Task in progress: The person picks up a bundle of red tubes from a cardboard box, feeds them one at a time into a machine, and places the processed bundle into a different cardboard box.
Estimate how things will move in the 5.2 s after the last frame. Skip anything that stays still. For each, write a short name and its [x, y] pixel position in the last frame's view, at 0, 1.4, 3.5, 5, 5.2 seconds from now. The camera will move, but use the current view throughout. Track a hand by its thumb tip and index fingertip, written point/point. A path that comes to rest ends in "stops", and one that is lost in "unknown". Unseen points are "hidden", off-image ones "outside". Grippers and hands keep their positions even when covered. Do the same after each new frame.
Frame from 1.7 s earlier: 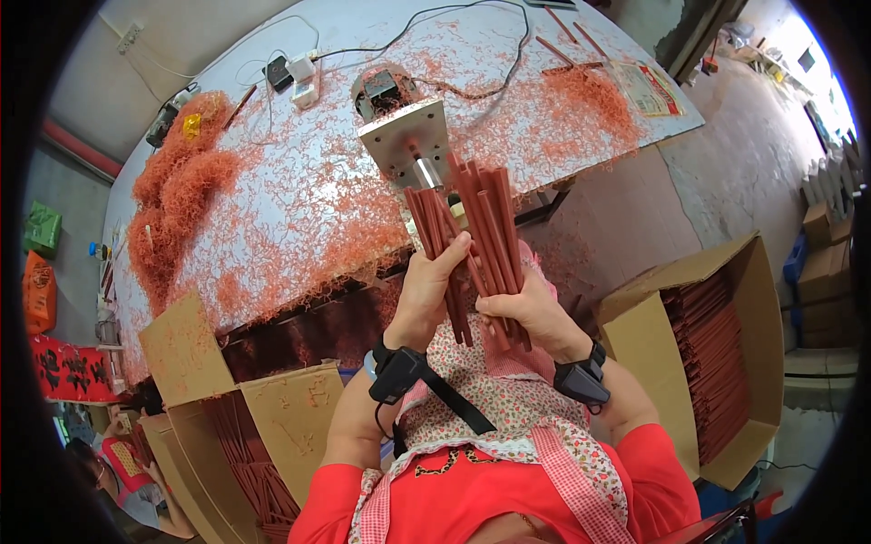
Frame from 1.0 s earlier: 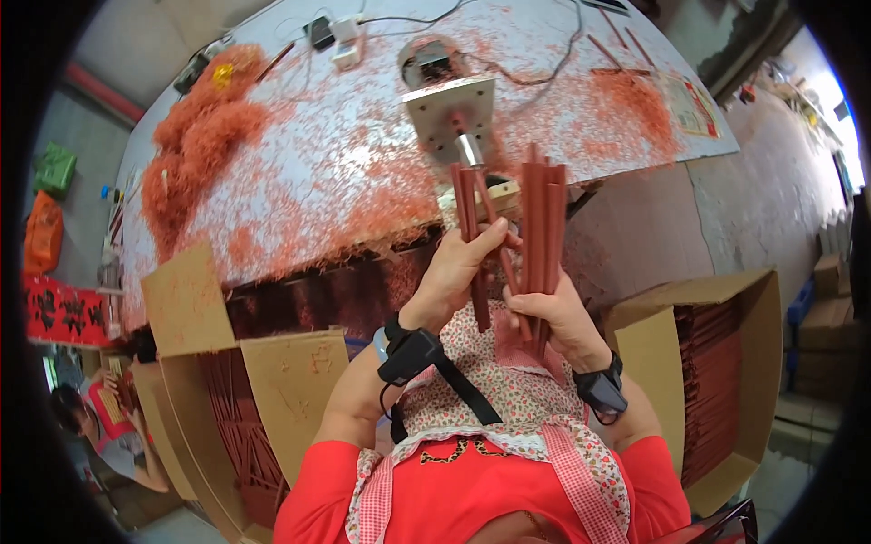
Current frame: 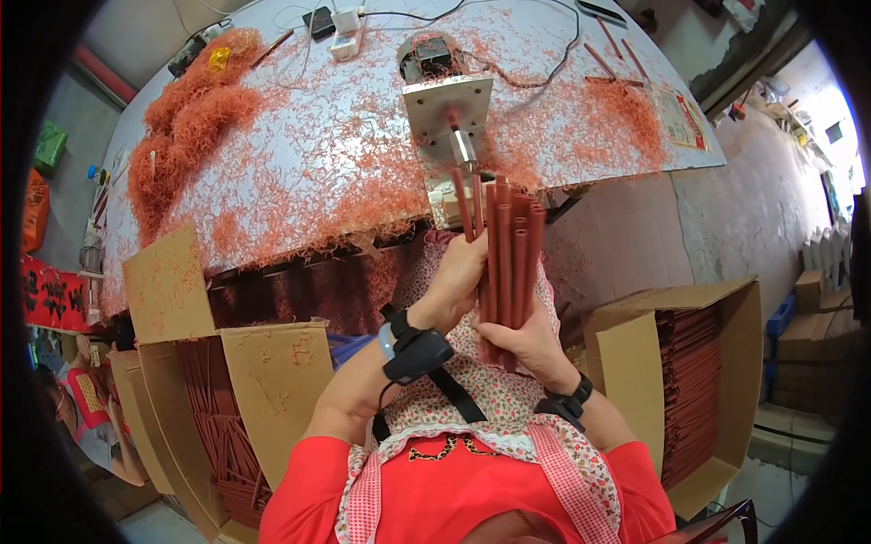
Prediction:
bundle of red tubes: [506, 269] [527, 282] [451, 327] [447, 278] [446, 265]
left hand: [494, 222]/[510, 236] [487, 229]/[499, 243] [456, 311]/[456, 288] [468, 276]/[469, 261] [468, 277]/[467, 257]
right hand: [482, 332]/[492, 291] [518, 336]/[525, 295] [496, 274]/[478, 279] [489, 255]/[475, 238] [489, 276]/[476, 260]

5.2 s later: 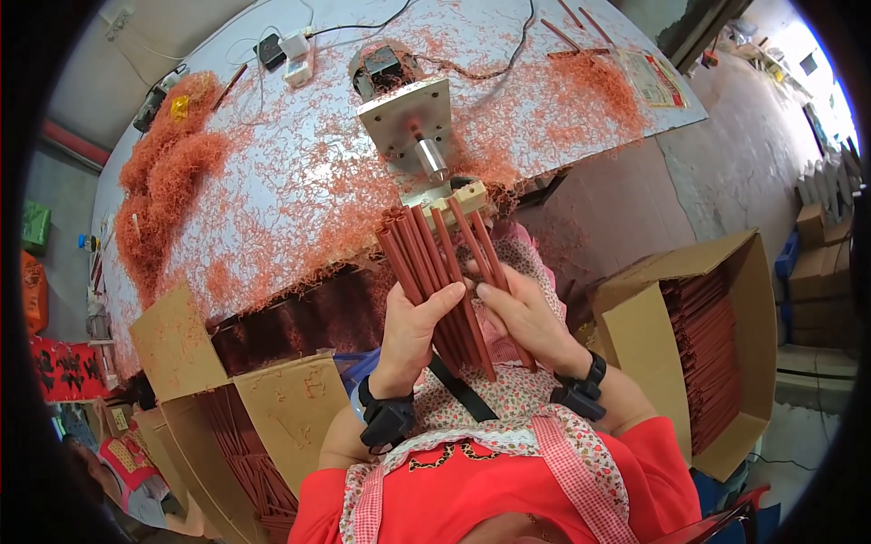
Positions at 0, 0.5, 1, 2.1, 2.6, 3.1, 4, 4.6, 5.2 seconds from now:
bundle of red tubes: [435, 279] [437, 263] [443, 264] [453, 269] [462, 268] [466, 264] [486, 279] [474, 271] [483, 251]
left hand: [459, 288]/[455, 267] [468, 266]/[466, 248] [468, 269]/[463, 252] [472, 266]/[475, 251] [468, 258]/[469, 247] [466, 257]/[469, 247] [484, 302]/[492, 292] [462, 284]/[466, 272] [472, 244]/[481, 245]
right hand: [481, 282]/[465, 267] [486, 298]/[477, 273] [482, 302]/[477, 275] [493, 300]/[488, 272] [486, 308]/[482, 286] [483, 312]/[476, 279] [493, 287]/[488, 265] [490, 285]/[482, 261] [496, 294]/[490, 277]

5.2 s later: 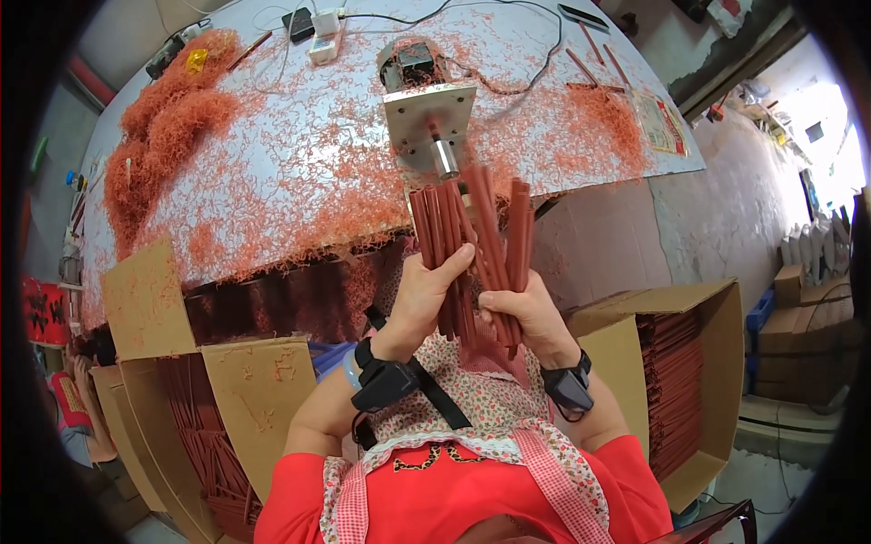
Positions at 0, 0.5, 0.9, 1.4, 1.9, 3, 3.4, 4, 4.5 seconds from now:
bundle of red tubes: [476, 258] [485, 257] [488, 281] [482, 274] [518, 271] [503, 264] [515, 279] [504, 264] [677, 372]
left hand: [468, 250]/[474, 252] [473, 244]/[482, 250] [474, 259]/[483, 266] [475, 249]/[486, 261] [473, 245]/[487, 252] [470, 236]/[485, 251] [473, 248]/[492, 261] [449, 228]/[458, 236] [395, 261]/[406, 265]
right hand: [483, 301]/[479, 285] [481, 313]/[481, 279] [480, 334]/[481, 305] [475, 326]/[480, 286] [476, 328]/[483, 281] [485, 329]/[483, 282] [486, 333]/[495, 285] [487, 324]/[482, 288] [658, 374]/[653, 374]

